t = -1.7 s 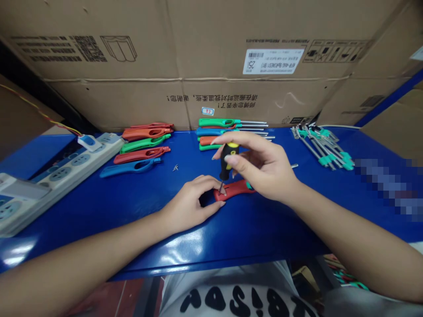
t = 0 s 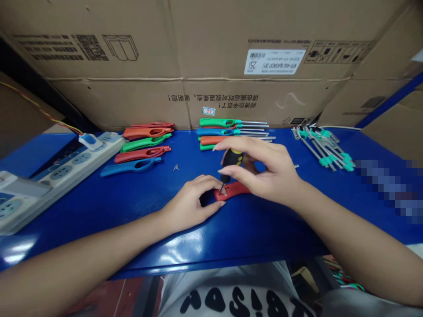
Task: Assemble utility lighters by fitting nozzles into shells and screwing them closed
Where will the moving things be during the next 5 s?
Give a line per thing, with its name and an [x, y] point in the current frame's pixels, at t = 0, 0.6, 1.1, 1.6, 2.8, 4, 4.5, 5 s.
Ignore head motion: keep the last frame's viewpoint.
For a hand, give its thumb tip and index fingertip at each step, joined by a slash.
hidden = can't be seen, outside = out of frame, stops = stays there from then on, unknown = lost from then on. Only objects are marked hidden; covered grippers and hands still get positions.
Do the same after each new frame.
black and yellow screwdriver: [229, 164] [224, 171] [224, 173] [308, 104] [284, 147] [282, 148] [285, 148] [288, 149]
red utility lighter: [238, 188] [230, 194] [229, 195] [231, 185] [224, 129] stops
orange lighter shell half: [145, 135] [145, 135] [145, 135] [145, 135] [145, 135] [159, 126] [232, 143] [261, 175]
orange lighter shell cover half: [145, 132] [145, 132] [145, 132] [145, 132] [145, 132] [159, 124] [226, 143] [256, 168]
left hand: [223, 201]/[226, 195] [223, 201]/[224, 197] [222, 201]/[226, 196] [201, 200]/[211, 187] [206, 134]/[209, 129] [161, 136]/[157, 137] [210, 150]/[208, 153] [243, 181]/[245, 168]
right hand: [225, 171]/[215, 151] [221, 177]/[205, 164] [214, 173]/[209, 155] [293, 112]/[296, 101] [282, 151]/[283, 151] [285, 140]/[283, 138] [269, 151]/[263, 142] [259, 178]/[252, 177]

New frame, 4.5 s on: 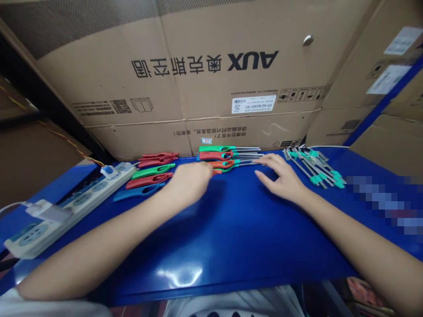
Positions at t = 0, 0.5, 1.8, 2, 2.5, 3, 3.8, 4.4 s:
orange lighter shell half: [214, 173] [238, 195] [237, 213] [231, 210] [216, 207] [216, 206] stops
orange lighter shell cover half: [214, 171] [237, 190] [217, 191] stops
metal nozzle with green tip: hidden hidden hidden [307, 160] [280, 165] [255, 191] [252, 198] [252, 196]
left hand: [207, 175]/[206, 177] [238, 202]/[239, 189] [227, 223]/[228, 212] [219, 218]/[220, 211] [200, 215]/[206, 208] [219, 203]/[212, 176] [215, 203]/[221, 191] [213, 203]/[220, 195]
right hand: [258, 173]/[252, 165] [253, 198]/[246, 197] [298, 167]/[303, 168] [299, 169]/[300, 171] [270, 169]/[274, 167] [249, 196]/[253, 194] [245, 203]/[234, 195] [247, 201]/[240, 191]

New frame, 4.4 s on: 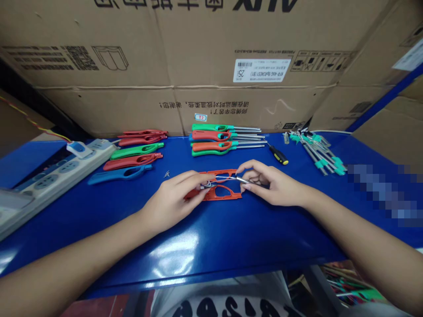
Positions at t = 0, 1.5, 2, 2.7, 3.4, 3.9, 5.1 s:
metal nozzle with green tip: [251, 182] [251, 190] [250, 190] [250, 189] [256, 189] stops
left hand: [206, 190]/[215, 180] [209, 191]/[214, 189] [209, 191]/[214, 190] [199, 201]/[213, 188] [214, 202]/[224, 194] [213, 203]/[226, 193] [209, 207]/[226, 201]
right hand: [245, 188]/[237, 176] [244, 193]/[246, 194] [243, 191]/[245, 194] [243, 192]/[245, 193] [245, 193]/[251, 192] [233, 191]/[231, 195] [241, 200]/[238, 200]

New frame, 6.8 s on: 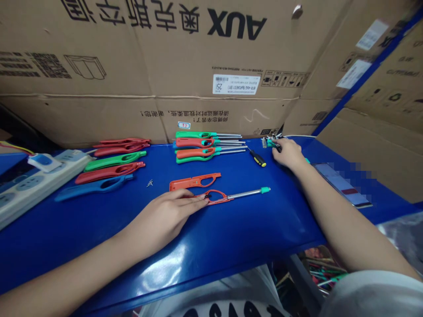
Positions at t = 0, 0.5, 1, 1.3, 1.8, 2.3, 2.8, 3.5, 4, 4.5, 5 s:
orange lighter shell half: [208, 198] [208, 198] [209, 198] [209, 199] [209, 199] [209, 199] [209, 200] [204, 202] [202, 203] [200, 204] [199, 207]
metal nozzle with green tip: [249, 193] [247, 192] [247, 192] [247, 192] [245, 192] [244, 192] [244, 192] [233, 195] [237, 192] stops
green plastic trigger: hidden [275, 153] [268, 147] [245, 162] [233, 177] [232, 173] [236, 169] [218, 188] [212, 197] [210, 198] [209, 202]
right hand: [273, 149]/[270, 144] [275, 156]/[271, 154] [268, 149]/[266, 146] [246, 163]/[244, 155] [232, 173]/[231, 167] [233, 174]/[227, 173] [233, 169]/[230, 166] [224, 191]/[225, 190] [220, 196]/[221, 199] [219, 198]/[218, 202] [218, 201]/[218, 207]

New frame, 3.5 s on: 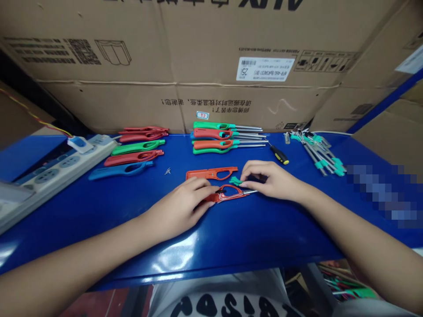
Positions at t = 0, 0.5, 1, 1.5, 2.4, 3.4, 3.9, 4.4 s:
green plastic trigger: [235, 181] [229, 191] stops
left hand: [213, 201]/[224, 193] [212, 201]/[220, 192] [213, 202]/[220, 195] [214, 204]/[220, 196] [215, 206]/[229, 191] [209, 205]/[227, 191] [216, 204]/[226, 199] [214, 205]/[225, 202]
right hand: [242, 185]/[243, 185] [237, 190]/[238, 194] [235, 192]/[234, 196] [235, 196]/[234, 201] [239, 203]/[237, 199] [242, 201]/[242, 200] [243, 198]/[242, 201] [243, 196]/[241, 198]

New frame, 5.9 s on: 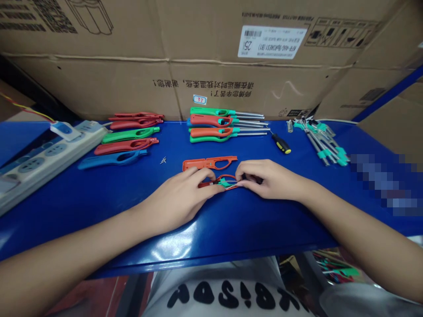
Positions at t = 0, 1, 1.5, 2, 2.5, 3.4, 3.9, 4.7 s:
metal nozzle with green tip: [248, 180] [255, 177] [259, 176] [267, 180] [268, 180] [273, 184] [272, 184] [280, 187]
small metal lighter part: hidden hidden hidden hidden hidden [279, 134] [298, 132] [208, 170]
left hand: [209, 194]/[226, 189] [211, 195]/[226, 189] [211, 191]/[217, 184] [200, 189]/[213, 185] [205, 189]/[214, 185] [212, 190]/[221, 183] [211, 192]/[220, 185] [221, 179]/[230, 172]
right hand: [239, 184]/[239, 186] [238, 184]/[238, 187] [253, 163]/[246, 153] [310, 135]/[314, 126] [300, 133]/[298, 122] [296, 137]/[285, 126] [292, 139]/[292, 134] [213, 199]/[208, 190]

